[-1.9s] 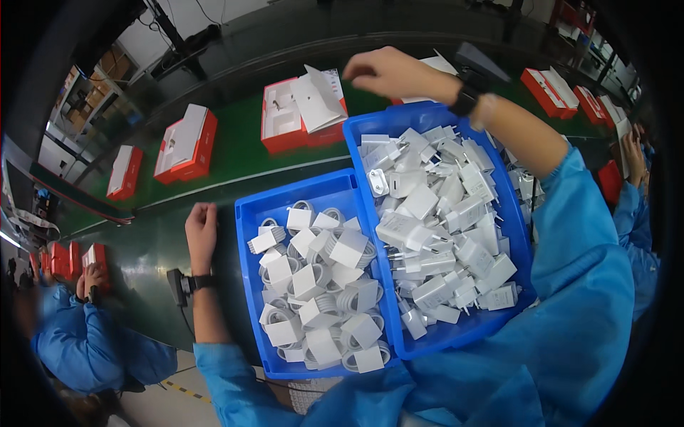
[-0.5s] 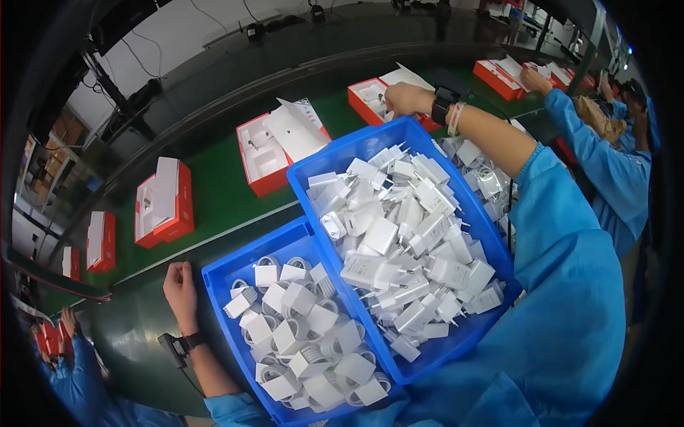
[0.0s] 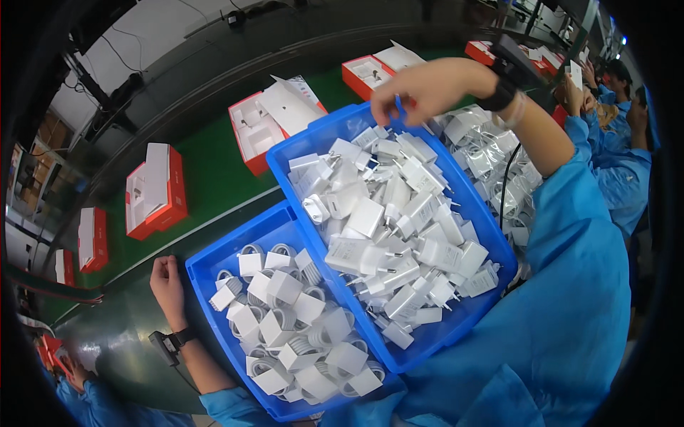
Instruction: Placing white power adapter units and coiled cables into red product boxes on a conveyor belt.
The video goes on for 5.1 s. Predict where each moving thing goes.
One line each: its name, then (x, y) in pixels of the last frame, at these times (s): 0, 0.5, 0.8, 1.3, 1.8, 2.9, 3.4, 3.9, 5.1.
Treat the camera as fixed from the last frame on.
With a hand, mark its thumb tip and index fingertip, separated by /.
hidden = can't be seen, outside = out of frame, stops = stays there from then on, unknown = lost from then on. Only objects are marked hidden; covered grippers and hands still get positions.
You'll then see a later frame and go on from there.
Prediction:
white power adapter: hidden (412, 131) (369, 64) (288, 86) (297, 87) (318, 81) hidden hidden hidden
coiled white cable in paper sleeve: (279, 259) (279, 259) (279, 259) (279, 259) (279, 259) (279, 259) (279, 259) hidden (402, 82)
right hand: (413, 128)/(388, 125) (429, 145)/(405, 127) (383, 56)/(359, 43) (286, 76)/(272, 74) (298, 86)/(286, 78) (322, 87)/(319, 72) (267, 195)/(265, 193) (281, 260)/(281, 250) (411, 92)/(403, 79)

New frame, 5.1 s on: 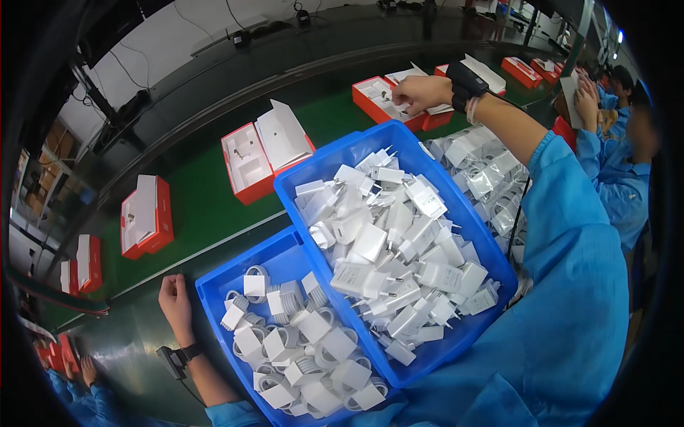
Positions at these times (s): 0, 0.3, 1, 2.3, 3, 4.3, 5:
white power adapter: (425, 197) (425, 197) (418, 191) (295, 105) (316, 102) hidden hidden
coiled white cable in paper sleeve: (292, 296) (292, 296) (292, 296) (292, 296) (292, 296) (272, 260) (383, 101)
right hand: (411, 115)/(402, 102) (413, 116)/(404, 107) (414, 208)/(423, 181) (290, 97)/(281, 92) (316, 99)/(308, 95) (291, 280)/(265, 247) (391, 111)/(382, 103)

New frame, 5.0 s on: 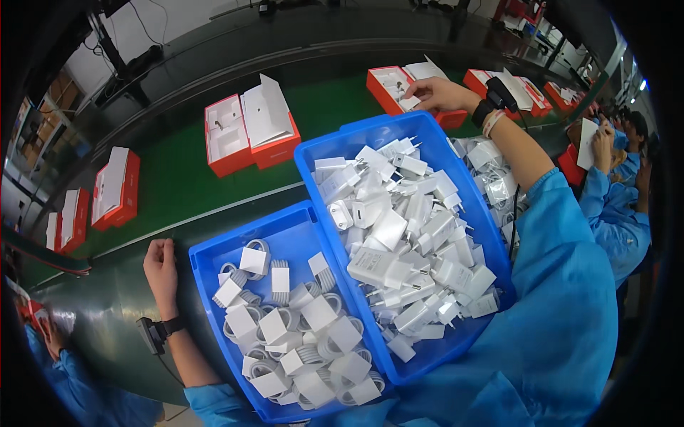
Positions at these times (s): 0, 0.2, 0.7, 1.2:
right hand: (416, 112)/(407, 103) (419, 111)/(416, 106) (410, 165)/(400, 151) (412, 179)/(403, 155)

